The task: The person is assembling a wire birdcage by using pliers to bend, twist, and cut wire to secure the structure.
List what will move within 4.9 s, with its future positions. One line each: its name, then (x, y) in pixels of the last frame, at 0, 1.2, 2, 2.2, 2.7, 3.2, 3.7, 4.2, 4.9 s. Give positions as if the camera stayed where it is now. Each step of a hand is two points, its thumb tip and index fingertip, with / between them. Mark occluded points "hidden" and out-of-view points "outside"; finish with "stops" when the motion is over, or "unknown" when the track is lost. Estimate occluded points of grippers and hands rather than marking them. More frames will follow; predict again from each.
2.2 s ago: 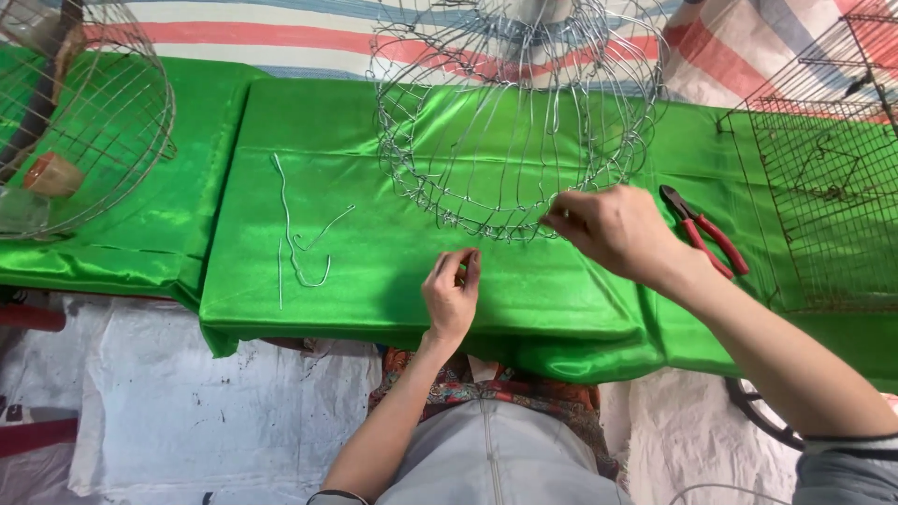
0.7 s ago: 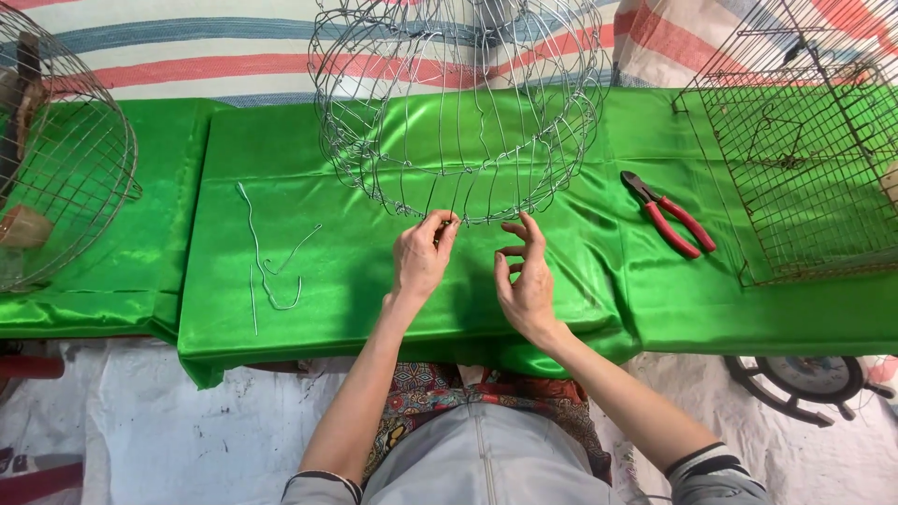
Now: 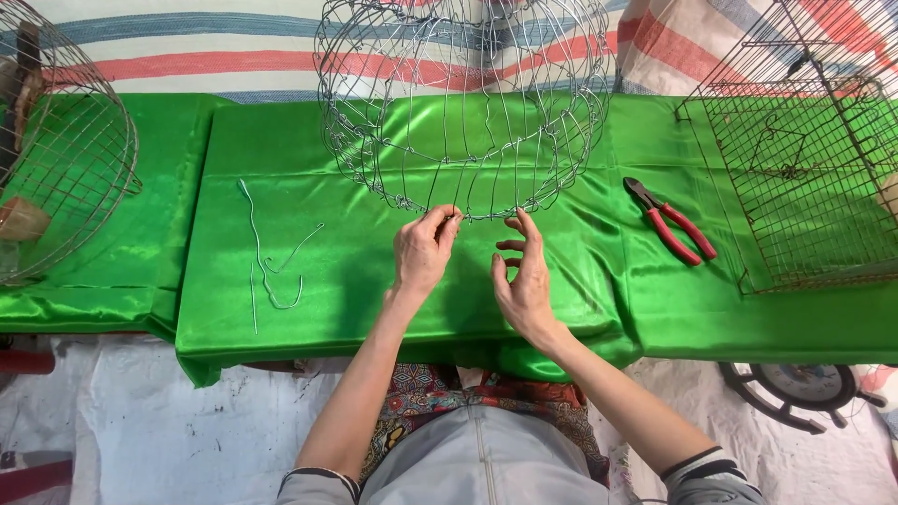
round silver wire birdcage frame: (463, 81) (465, 74) (460, 46) (459, 38) (460, 42) (457, 42) (459, 46) (460, 52) (458, 65)
left hand: (455, 218)/(459, 218) (455, 211)/(457, 210) (455, 174)/(459, 178) (453, 163)/(455, 167) (451, 165)/(454, 169) (451, 165)/(455, 169) (452, 172)/(456, 174) (454, 182)/(456, 180) (455, 197)/(458, 199)
right hand: (499, 259)/(523, 210) (509, 247)/(522, 214) (493, 197)/(487, 186) (490, 189)/(487, 178) (492, 186)/(486, 180) (495, 185)/(486, 182) (490, 190)/(482, 185) (482, 198)/(481, 184) (516, 230)/(512, 221)

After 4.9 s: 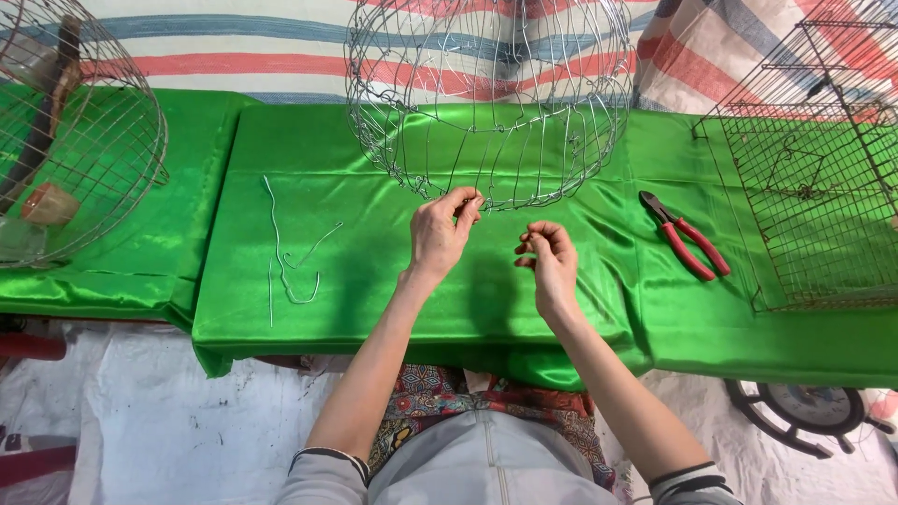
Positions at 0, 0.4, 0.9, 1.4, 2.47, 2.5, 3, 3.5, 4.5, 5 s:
round silver wire birdcage frame: (488, 73) (487, 77) (489, 115) (487, 122) (486, 122) (484, 122) (484, 118) (478, 98) (484, 85) (482, 84)
left hand: (477, 200)/(480, 202) (474, 208)/(477, 207) (469, 252)/(473, 246) (464, 261)/(469, 244) (434, 256)/(434, 250) (433, 255)/(434, 250) (437, 247)/(436, 237) (422, 231)/(418, 220) (421, 196)/(421, 195) (427, 195)/(424, 193)
right hand: (534, 236)/(530, 227) (516, 234)/(515, 215) (508, 242)/(502, 237) (534, 253)/(527, 248) (450, 265)/(453, 242) (450, 263)/(453, 243) (449, 249)/(455, 247) (452, 226)/(456, 226) (464, 223)/(461, 215) (439, 215)/(443, 194)

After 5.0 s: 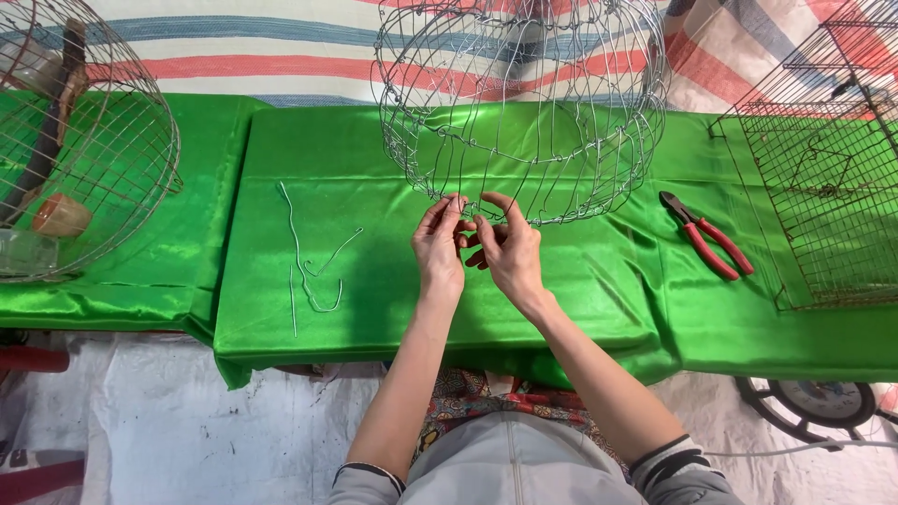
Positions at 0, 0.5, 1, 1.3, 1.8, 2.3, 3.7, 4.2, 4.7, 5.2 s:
round silver wire birdcage frame: (521, 87) (522, 85) (522, 87) (520, 83) (517, 78) (516, 77) (517, 76) (517, 73) (515, 69) (519, 59)
left hand: (460, 200)/(455, 198) (460, 200)/(456, 198) (463, 204)/(459, 200) (455, 198)/(451, 192) (451, 190)/(447, 183) (457, 216)/(449, 207) (467, 211)/(461, 195) (469, 209)/(462, 191) (472, 204)/(461, 188) (458, 195)/(460, 180)
right hand: (477, 221)/(480, 199) (476, 213)/(471, 203) (482, 216)/(478, 206) (484, 218)/(483, 211) (490, 211)/(492, 198) (495, 208)/(492, 201) (497, 214)/(494, 208) (498, 209)/(495, 204) (498, 197)/(495, 195) (510, 180)/(506, 180)

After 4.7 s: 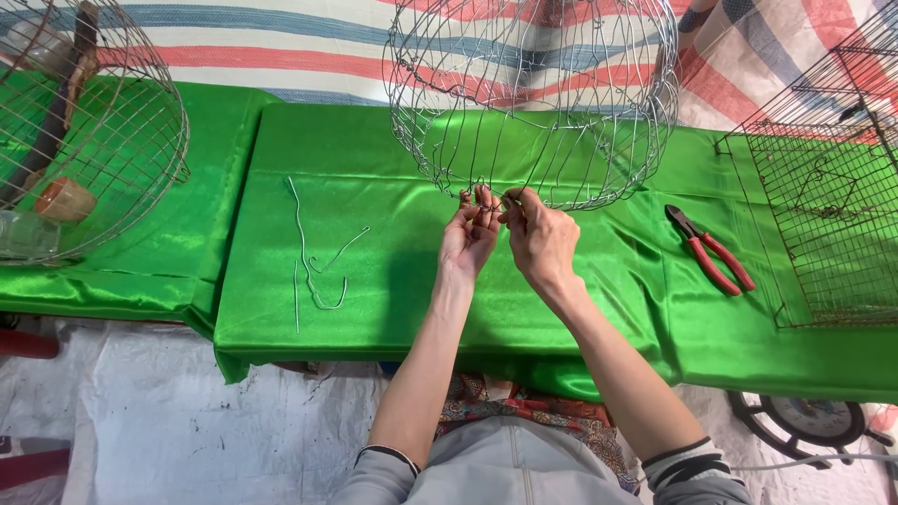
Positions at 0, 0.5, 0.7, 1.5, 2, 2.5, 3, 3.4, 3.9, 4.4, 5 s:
right hand: (510, 202)/(507, 200) (523, 186)/(519, 186) (524, 187)/(519, 188) (526, 194)/(520, 192) (532, 192)/(528, 187) (546, 218)/(550, 188) (520, 216)/(514, 211) (524, 240)/(522, 223) (528, 141)/(542, 111) (520, 144)/(539, 138) (539, 143)/(549, 122)

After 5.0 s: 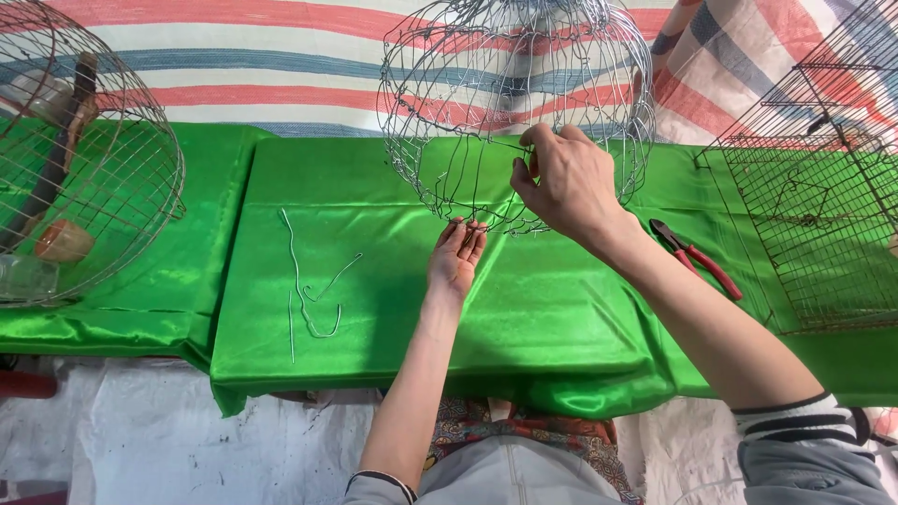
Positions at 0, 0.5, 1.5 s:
right hand: (519, 168)/(528, 147) (504, 151)/(508, 117) (483, 153)/(490, 145)

